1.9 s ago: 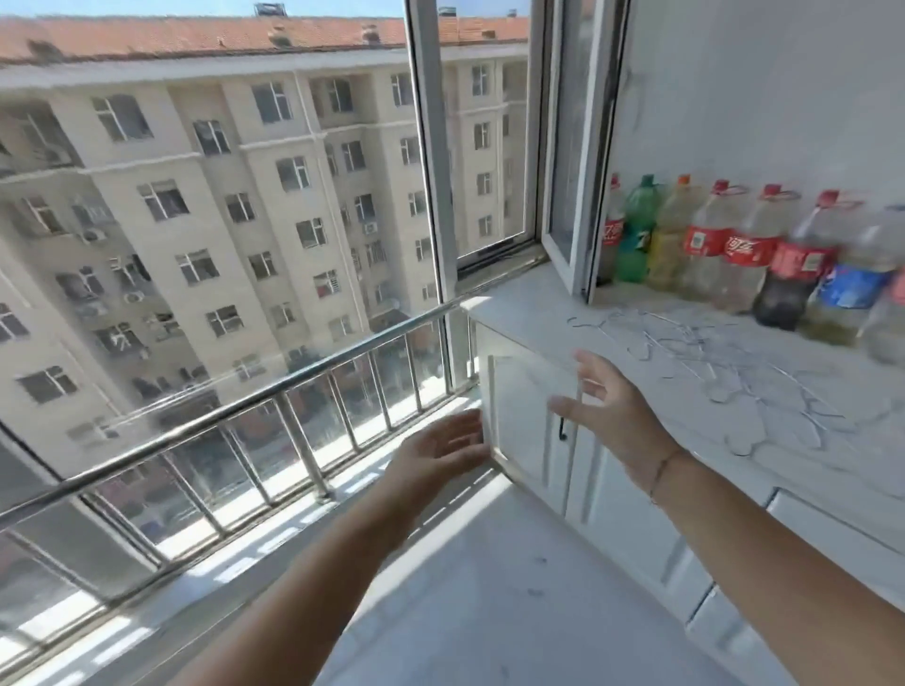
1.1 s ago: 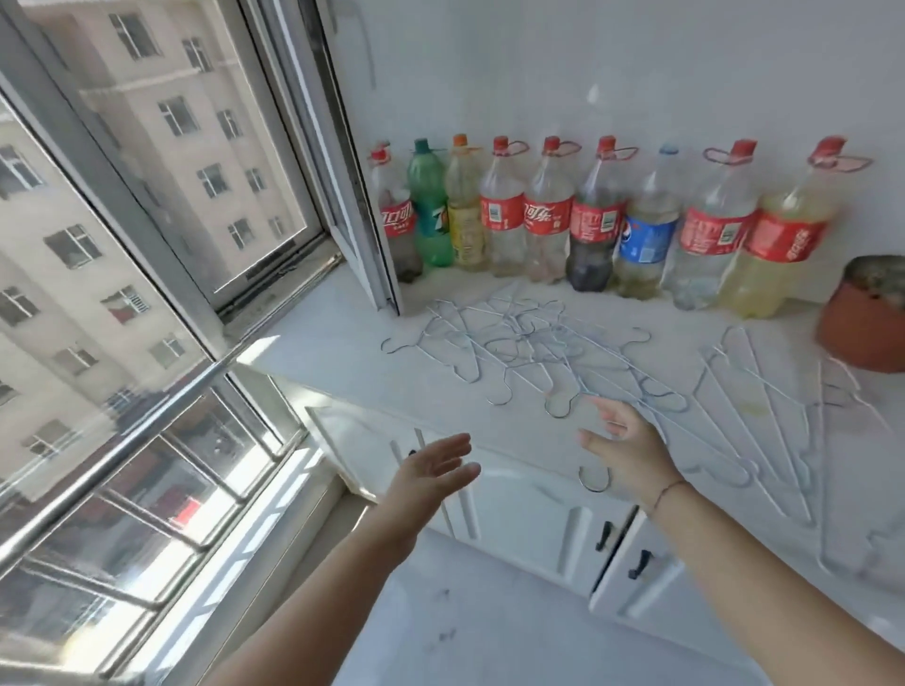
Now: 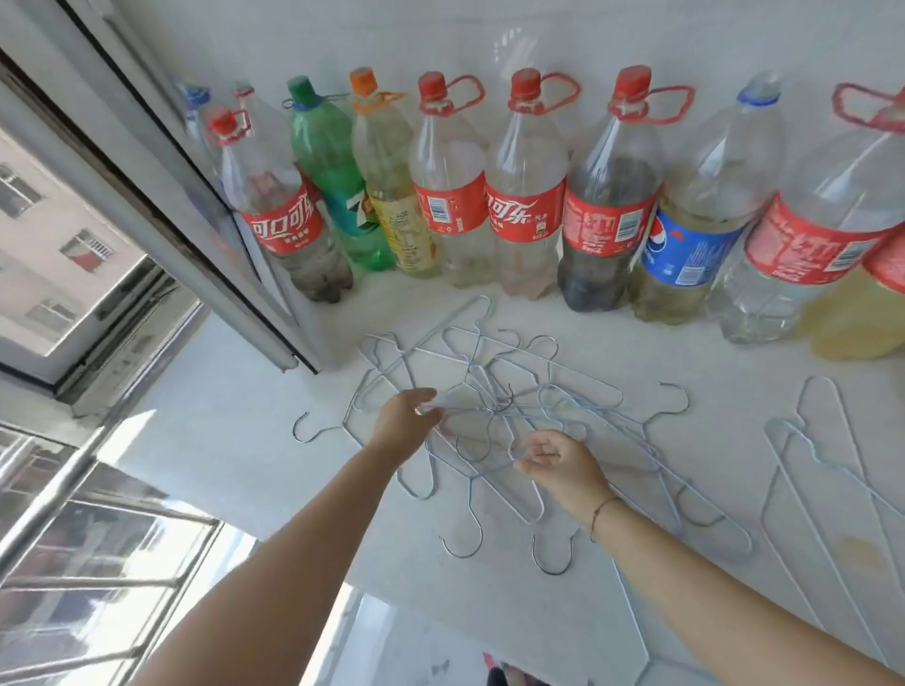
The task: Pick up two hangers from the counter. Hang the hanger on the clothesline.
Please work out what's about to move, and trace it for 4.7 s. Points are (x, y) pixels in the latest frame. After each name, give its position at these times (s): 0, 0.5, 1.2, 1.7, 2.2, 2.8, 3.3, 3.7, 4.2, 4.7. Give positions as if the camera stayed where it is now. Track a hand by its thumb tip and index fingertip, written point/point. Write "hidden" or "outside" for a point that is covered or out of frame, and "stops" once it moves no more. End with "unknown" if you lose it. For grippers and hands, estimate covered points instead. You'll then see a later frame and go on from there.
pale green wire hanger: (417, 354) (414, 347) (374, 318) (327, 393) (390, 426) (376, 440) (373, 454) (366, 460) (242, 644) outside
pale wire hanger: (534, 368) (534, 368) (534, 368) (534, 368) (534, 368) (512, 382) (513, 405) (512, 413) (415, 569) hidden
light blue wire hanger: (474, 460) (474, 460) (459, 420) (446, 473) (446, 491) (446, 491) (446, 491) (446, 491) hidden hidden
left hand: (442, 409)/(434, 394) (447, 388)/(445, 387) (350, 297)/(357, 298) (297, 375)/(309, 381) (354, 421)/(362, 415) (348, 453)/(355, 452) (346, 469)/(352, 468) (332, 487)/(340, 484) outside unknown
right hand: (515, 464)/(519, 444) (489, 474)/(487, 459) (498, 436)/(496, 428) (473, 506)/(469, 502) (584, 489)/(577, 475) (507, 426)/(505, 426) (509, 444)/(512, 443) (519, 435)/(521, 436) (376, 624)/(381, 639) unknown

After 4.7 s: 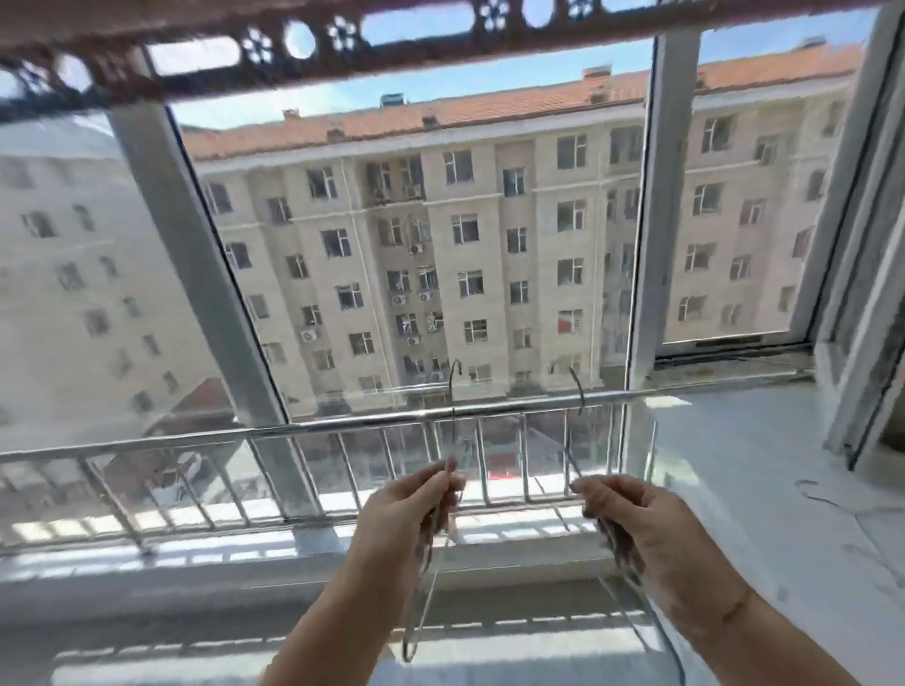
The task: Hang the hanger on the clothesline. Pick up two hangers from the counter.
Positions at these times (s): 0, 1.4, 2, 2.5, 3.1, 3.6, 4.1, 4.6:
pale green wire hanger: (431, 552) (17, 328) (66, 322) (83, 296) stops
pale wire hanger: (615, 552) outside outside outside stops
left hand: (452, 483)/(463, 469) outside outside outside (213, 430)/(240, 404) (538, 579)/(554, 528) (833, 664)/(838, 619) outside
right hand: (576, 484)/(569, 495) outside outside (10, 286)/(26, 295) (259, 434)/(315, 386) (628, 592)/(692, 539) outside outside

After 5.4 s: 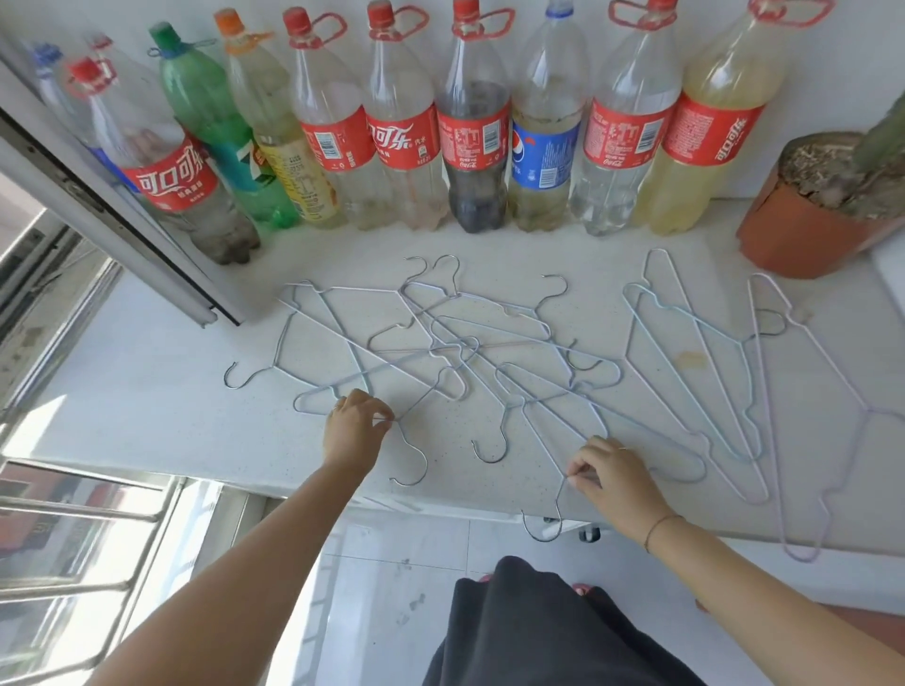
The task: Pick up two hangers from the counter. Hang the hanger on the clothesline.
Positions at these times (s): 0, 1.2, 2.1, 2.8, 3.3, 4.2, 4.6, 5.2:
light blue wire hanger: (379, 389) (295, 346) outside hidden hidden hidden hidden hidden
light blue wire hanger: (580, 460) (511, 385) outside hidden hidden hidden hidden hidden
left hand: (387, 423)/(390, 419) (261, 334)/(239, 313) outside unknown
right hand: (572, 480)/(571, 479) (486, 353)/(481, 350) outside unknown

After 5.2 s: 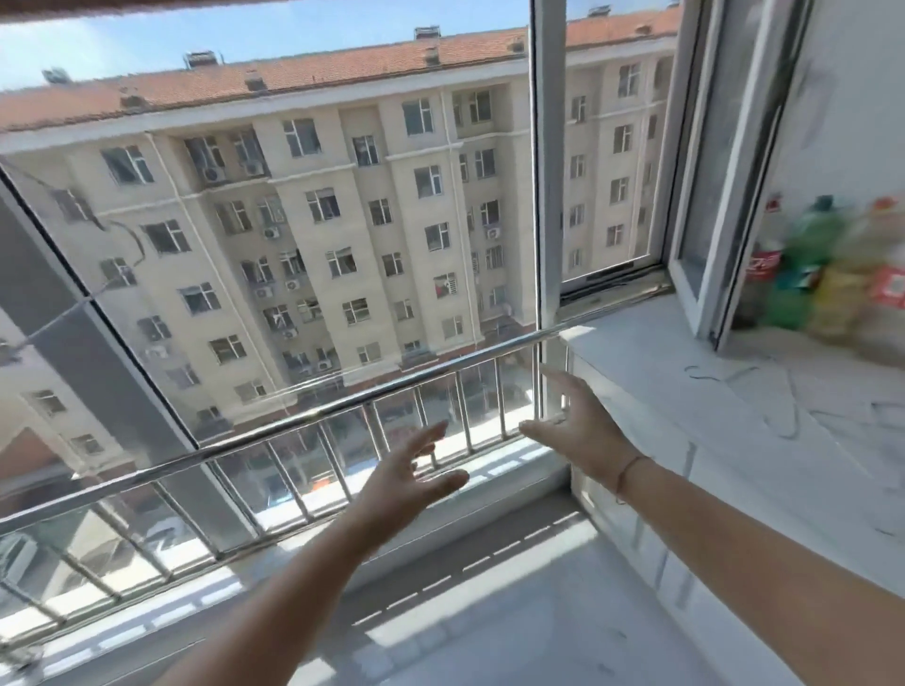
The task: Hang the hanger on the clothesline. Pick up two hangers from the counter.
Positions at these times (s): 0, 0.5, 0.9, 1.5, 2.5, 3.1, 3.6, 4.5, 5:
pale pink wire hanger: (839, 413) (839, 413) (839, 413) (839, 413) (835, 421) (878, 394) (830, 407) (452, 388) (212, 243)
light blue wire hanger: outside outside outside outside outside outside outside (558, 310) (330, 199)
left hand: (470, 476)/(453, 419) (755, 476)/(726, 429) (860, 492)/(833, 463) (872, 424)/(859, 418) (884, 401)/(880, 399) (871, 357)/(875, 353) (864, 341)/(848, 326) (390, 244)/(391, 233) (152, 105)/(160, 95)
right hand: (519, 420)/(529, 363) (833, 471)/(849, 432) outside outside outside outside outside (544, 228)/(516, 214) (287, 94)/(273, 82)

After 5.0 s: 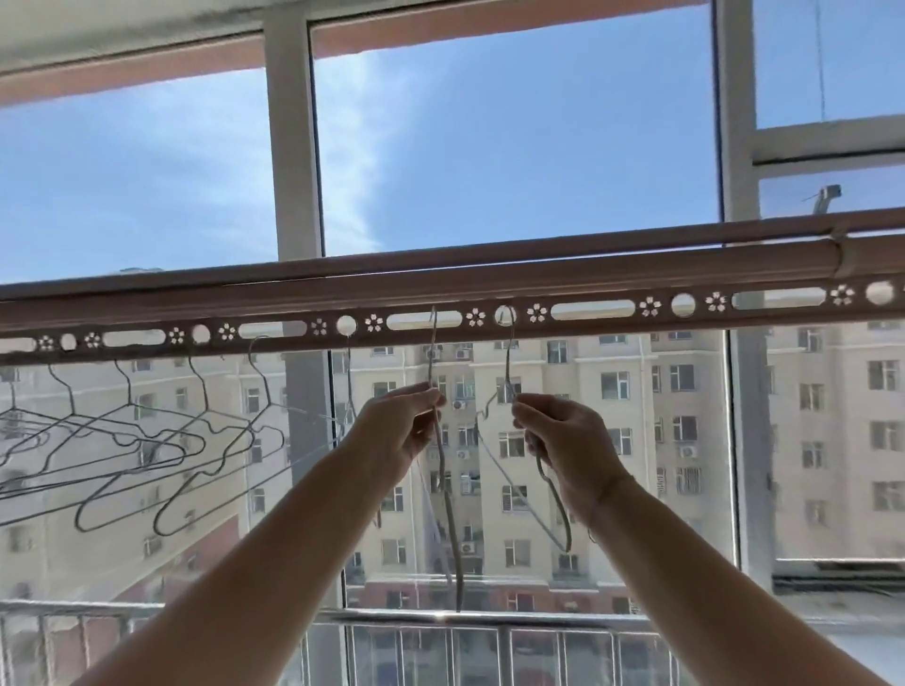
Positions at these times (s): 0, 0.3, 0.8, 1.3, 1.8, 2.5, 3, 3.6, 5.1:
light blue wire hanger: (523, 467) (523, 448) (529, 464) (526, 450) stops
left hand: (439, 399)/(444, 391) (434, 402)/(441, 398) (414, 428)/(427, 431) (500, 614)/(511, 606) outside outside outside outside outside/(881, 583)
right hand: (514, 409)/(507, 399) (514, 399)/(509, 392) (538, 422)/(528, 427) (651, 623)/(654, 587) outside unknown

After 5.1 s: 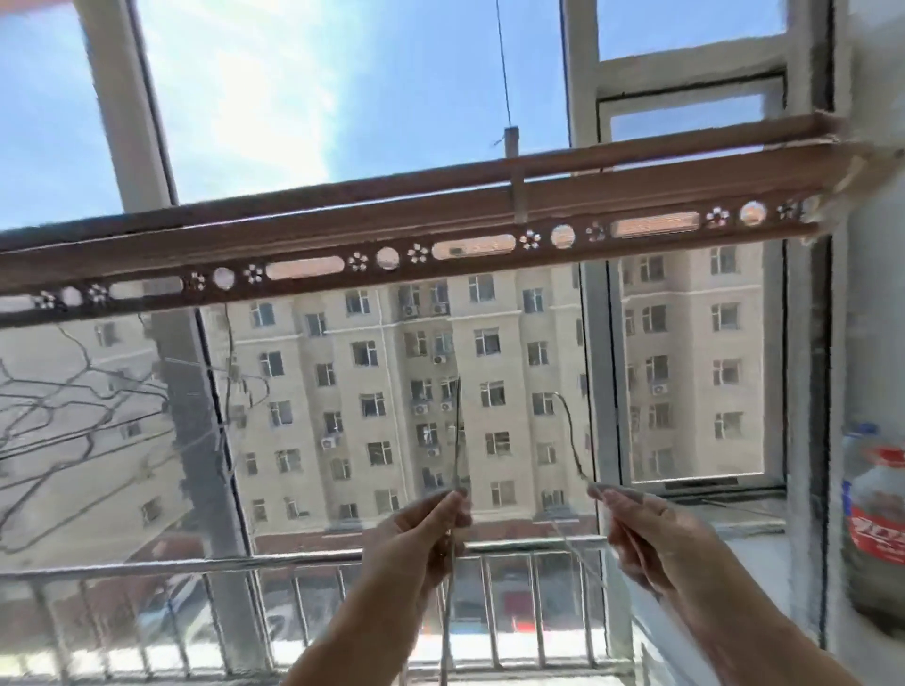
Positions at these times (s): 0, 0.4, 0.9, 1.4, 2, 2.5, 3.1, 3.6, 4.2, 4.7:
small light blue wire hanger: (450, 594) (330, 445) (308, 410) (326, 411) (326, 411) hidden hidden hidden hidden hidden
small pink wire hanger: (608, 580) (427, 430) (403, 391) (406, 405) (406, 405) hidden hidden hidden hidden hidden
left hand: (463, 513)/(474, 502) (337, 383)/(352, 374) (313, 357)/(333, 355) (316, 412)/(330, 410) (471, 582)/(473, 549) outside outside outside outside outside
right hand: (605, 504)/(580, 496) (410, 361)/(402, 356) (396, 333)/(390, 333) (428, 365)/(425, 366) (528, 561)/(549, 526) outside unknown

